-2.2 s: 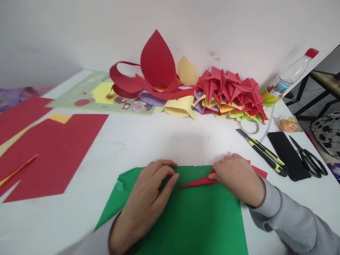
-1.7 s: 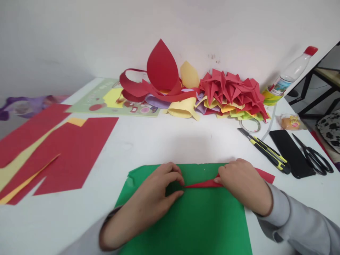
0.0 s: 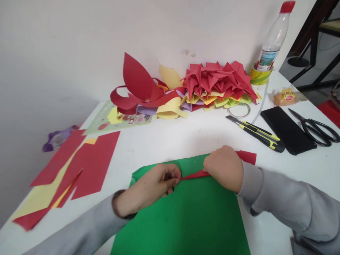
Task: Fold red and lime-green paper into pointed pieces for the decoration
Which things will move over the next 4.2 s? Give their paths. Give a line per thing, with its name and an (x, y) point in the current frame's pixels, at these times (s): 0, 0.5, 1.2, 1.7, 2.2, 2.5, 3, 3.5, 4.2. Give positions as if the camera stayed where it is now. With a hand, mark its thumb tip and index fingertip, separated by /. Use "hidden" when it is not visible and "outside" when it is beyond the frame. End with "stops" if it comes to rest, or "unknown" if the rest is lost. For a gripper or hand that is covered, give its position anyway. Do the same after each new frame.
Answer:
narrow pointed red paper piece: (204, 172) (204, 173) (204, 173) (207, 170) (209, 167) (209, 167) (211, 165) (208, 163) (209, 163)
left hand: (179, 184)/(177, 184) (176, 185)/(176, 187) (174, 182)/(174, 185) (202, 184)/(204, 186) (192, 179)/(199, 167) (208, 190)/(205, 169) (206, 189)/(207, 170) (204, 187)/(209, 170) (198, 174)/(204, 170)
right hand: (213, 167)/(216, 174) (213, 171)/(214, 175) (211, 168)/(214, 173) (204, 167)/(212, 166) (202, 163)/(212, 163) (204, 161)/(214, 165) (203, 164)/(214, 159) (213, 174)/(208, 169) (206, 169)/(211, 172)

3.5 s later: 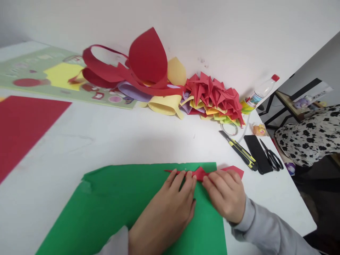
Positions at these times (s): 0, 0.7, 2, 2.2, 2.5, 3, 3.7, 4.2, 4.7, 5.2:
narrow pointed red paper piece: (202, 174) (201, 173) (205, 188) (205, 187) (207, 184) (206, 184) (205, 186) (209, 182) (208, 178) (205, 177)
left hand: (194, 198)/(198, 181) (186, 184)/(193, 180) (192, 190)/(190, 194) (192, 192)/(186, 191) (187, 188)/(180, 189) (185, 189)/(174, 190) (186, 196)/(168, 194) (179, 181)/(178, 184) (174, 175)/(178, 177) (167, 173)/(171, 180)
right hand: (209, 185)/(202, 179) (202, 180)/(202, 183) (211, 187)/(205, 185) (213, 187)/(205, 184) (213, 184)/(207, 182) (213, 185)/(207, 182) (213, 186)/(207, 184) (217, 181)/(210, 180) (218, 181)/(209, 177) (215, 181)/(207, 176)

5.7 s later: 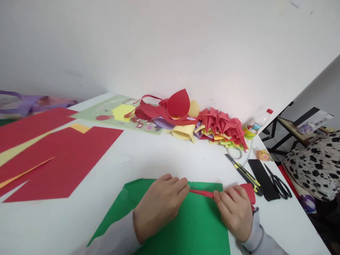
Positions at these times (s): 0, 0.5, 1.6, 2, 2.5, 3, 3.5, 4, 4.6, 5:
narrow pointed red paper piece: (212, 195) (214, 195) (211, 197) (213, 196) (212, 197) (212, 197) (212, 210) (212, 208) (212, 208) (198, 202)
left hand: (180, 188)/(184, 197) (192, 191)/(192, 190) (184, 191)/(180, 206) (189, 191)/(186, 195) (192, 195)/(193, 195) (190, 192)/(189, 199) (195, 193)/(195, 198) (192, 189)/(192, 193) (199, 210)/(202, 192) (196, 203)/(195, 205)
right hand: (219, 197)/(213, 195) (222, 197)/(215, 195) (219, 199)/(213, 198) (219, 197)/(215, 197) (219, 198)/(214, 198) (219, 198)/(213, 198) (215, 209)/(213, 220) (215, 208)/(212, 217) (213, 207)/(211, 216) (204, 205)/(199, 209)

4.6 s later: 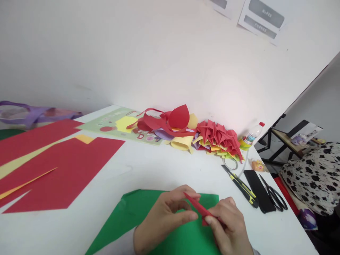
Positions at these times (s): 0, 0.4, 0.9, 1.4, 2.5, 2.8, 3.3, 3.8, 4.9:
narrow pointed red paper piece: (208, 216) (195, 209) (199, 191) (199, 190) (194, 195) (191, 198) (190, 200) (190, 194) (188, 201)
left hand: (196, 217)/(199, 200) (193, 210)/(192, 212) (183, 193)/(181, 195) (179, 191)/(178, 194) (183, 192)/(185, 202) (186, 196)/(189, 201) (187, 201)/(190, 204) (182, 198)/(189, 199) (182, 205)/(188, 206)
right hand: (209, 215)/(207, 225) (201, 212)/(196, 217) (206, 192)/(200, 194) (206, 189)/(202, 190) (199, 196)/(196, 196) (197, 200)/(195, 202) (193, 203)/(191, 207) (196, 195)/(193, 195) (193, 198)/(189, 202)

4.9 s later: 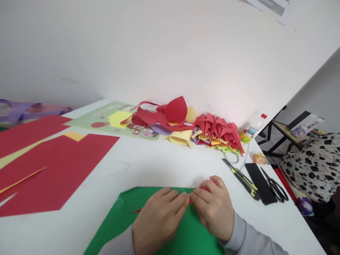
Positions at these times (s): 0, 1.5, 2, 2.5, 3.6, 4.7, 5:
narrow pointed red paper piece: (189, 198) (188, 194) (188, 193) (186, 191) (184, 188) stops
left hand: (182, 203)/(188, 203) (179, 196)/(187, 196) (178, 195)/(188, 193) (176, 193)/(185, 193) (177, 190)/(183, 189) (179, 191)/(184, 192) (179, 191)/(182, 193)
right hand: (194, 195)/(190, 199) (192, 195)/(192, 196) (195, 192)/(196, 197) (194, 191)/(196, 195) (199, 189)/(202, 187) (204, 183)/(203, 188) (214, 171)/(201, 183)

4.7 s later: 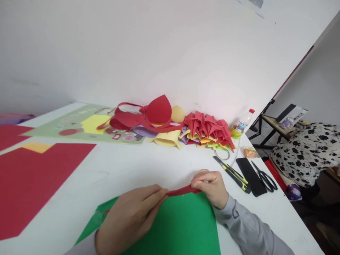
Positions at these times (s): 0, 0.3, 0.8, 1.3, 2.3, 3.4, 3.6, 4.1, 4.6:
narrow pointed red paper piece: (170, 193) (169, 193) (169, 194) (172, 200) (173, 201) (174, 200) (173, 199) (172, 197) (170, 195)
left hand: (163, 196)/(170, 196) (163, 196)/(169, 198) (165, 195)/(163, 205) (160, 203)/(169, 206) (161, 207)/(173, 204) (163, 203)/(176, 201) (162, 201)/(174, 199) (162, 199)/(172, 198) (160, 196)/(170, 195)
right hand: (190, 184)/(190, 189) (202, 171)/(189, 185) (190, 185)/(190, 185) (182, 197)/(179, 200) (178, 201)/(190, 207) (176, 201)/(180, 203) (178, 199)/(181, 200) (183, 196)/(183, 195) (192, 187)/(181, 191)

